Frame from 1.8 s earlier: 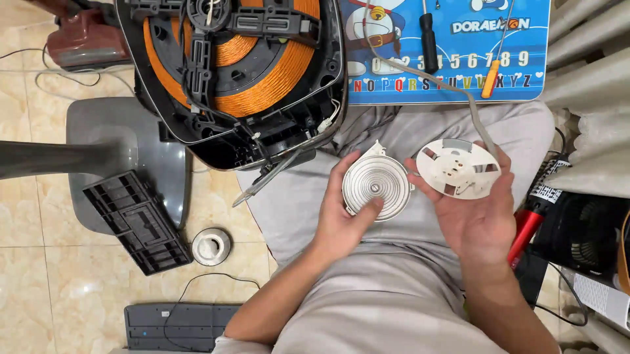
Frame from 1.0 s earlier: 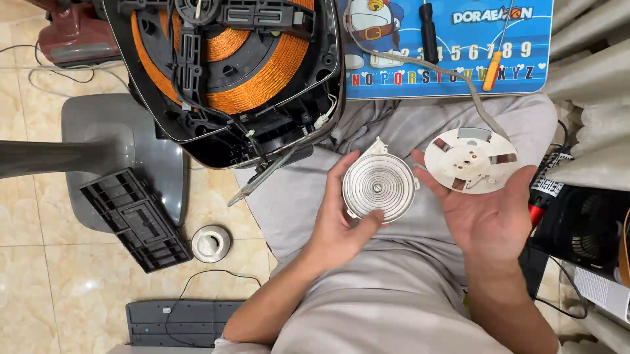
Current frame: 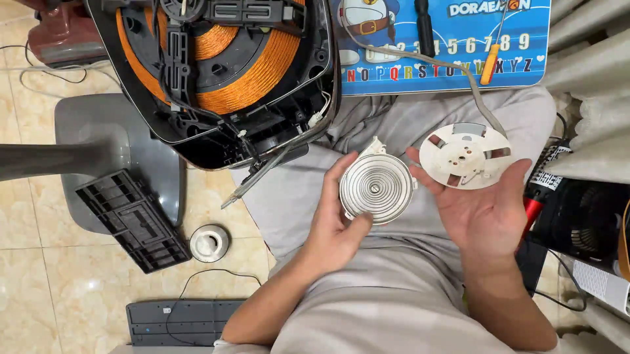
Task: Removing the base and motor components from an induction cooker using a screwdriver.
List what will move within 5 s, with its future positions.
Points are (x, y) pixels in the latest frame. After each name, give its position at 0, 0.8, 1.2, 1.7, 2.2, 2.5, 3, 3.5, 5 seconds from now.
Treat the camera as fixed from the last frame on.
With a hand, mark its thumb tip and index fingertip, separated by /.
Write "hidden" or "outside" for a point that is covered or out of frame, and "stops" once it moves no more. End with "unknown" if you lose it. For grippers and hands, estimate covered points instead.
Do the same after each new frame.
white plastic spring housing: (376, 185) (371, 183) (372, 184) (374, 185) (370, 185) (370, 185) (371, 180) (411, 169) (418, 145)
spiral metal spring: (375, 188) (370, 186) (371, 187) (373, 188) (368, 189) (369, 189) (370, 182) (409, 171) (433, 138)
white slotted disc with grey cable: (465, 155) (467, 156) (468, 156) (463, 158) (461, 159) (460, 160) (464, 162) (491, 164) (548, 147)
left hand: (362, 219)/(354, 155) (359, 219)/(345, 156) (368, 223)/(350, 146) (390, 229)/(355, 144) (388, 226)/(352, 145) (391, 226)/(353, 144) (378, 201)/(361, 142) (414, 185)/(411, 163) (422, 173)/(417, 133)
right hand: (526, 164)/(471, 124) (527, 161)/(470, 124) (529, 162)/(472, 123) (522, 163)/(465, 128) (519, 162)/(463, 129) (516, 161)/(456, 129) (510, 164)/(471, 136) (519, 163)/(508, 142) (416, 162)/(419, 159)

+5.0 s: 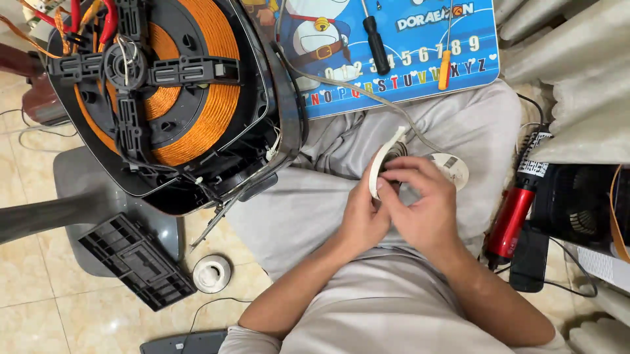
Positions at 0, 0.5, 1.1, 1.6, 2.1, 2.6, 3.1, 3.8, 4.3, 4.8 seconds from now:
white plastic spring housing: (382, 164) (382, 158) (393, 156) (387, 159) (389, 163) stops
spiral metal spring: (393, 157) (393, 154) (394, 156) (386, 162) (390, 165) (388, 166) stops
left hand: (391, 191)/(379, 154) (396, 198)/(374, 152) (382, 186)/(372, 154) (376, 180)/(367, 150) (381, 184)/(373, 153) (379, 184)/(372, 154) stops
right hand: (379, 182)/(381, 180) (382, 183)/(383, 184) (384, 176)/(378, 172) (389, 170)/(395, 152) (399, 162)/(395, 145) (385, 169)/(395, 147) (387, 164)/(413, 138) (384, 164)/(410, 142) (387, 166)/(404, 145) (385, 170)/(399, 145)

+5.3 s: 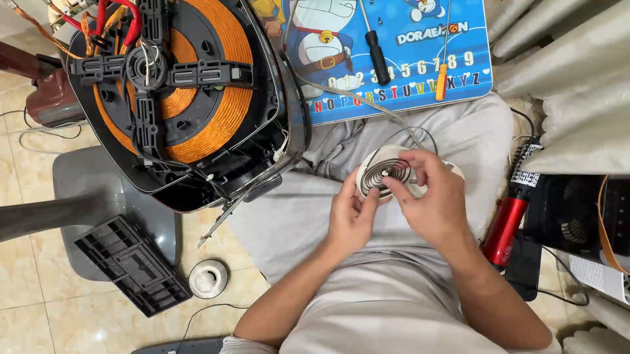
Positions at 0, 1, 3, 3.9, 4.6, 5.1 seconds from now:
white plastic spring housing: (383, 168) (381, 169) (343, 71) (342, 49) stops
spiral metal spring: (385, 175) (389, 181) (570, 217) (396, 195) (399, 192) (370, 182)
left hand: (375, 191)/(368, 164) (378, 194)/(373, 165) (346, 97)/(310, 75) (393, 191)/(398, 170) (383, 176)/(379, 152) (353, 158)/(366, 159)
right hand: (388, 181)/(402, 157) (397, 181)/(393, 170) (573, 204)/(586, 178) (405, 193)/(405, 173) (471, 186)/(484, 177) (454, 182)/(466, 173)

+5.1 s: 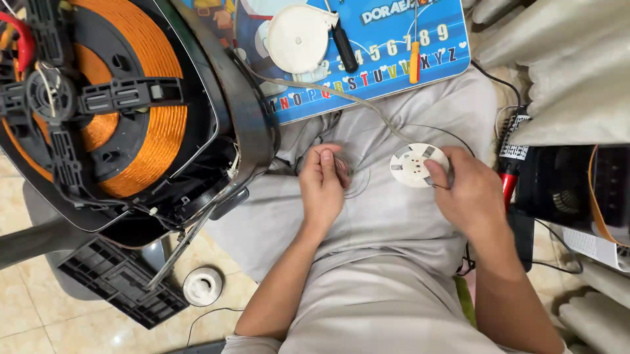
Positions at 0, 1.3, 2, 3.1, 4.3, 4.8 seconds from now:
spiral metal spring: (348, 175) (373, 188) (371, 193) (364, 181) (380, 214) (376, 228)
white slotted disc with grey cable: (419, 165) (403, 157) (399, 160) (412, 164) (415, 187) (419, 213)
left hand: (328, 152)/(341, 152) (375, 166)/(368, 167) (366, 168)/(360, 162) (383, 183)/(374, 172) (387, 189)/(379, 192) (394, 211)/(381, 211)
right hand: (432, 166)/(443, 156) (467, 177)/(490, 155) (482, 184)/(493, 183) (382, 217)/(359, 198) (449, 154)/(445, 168) (463, 181)/(459, 190)

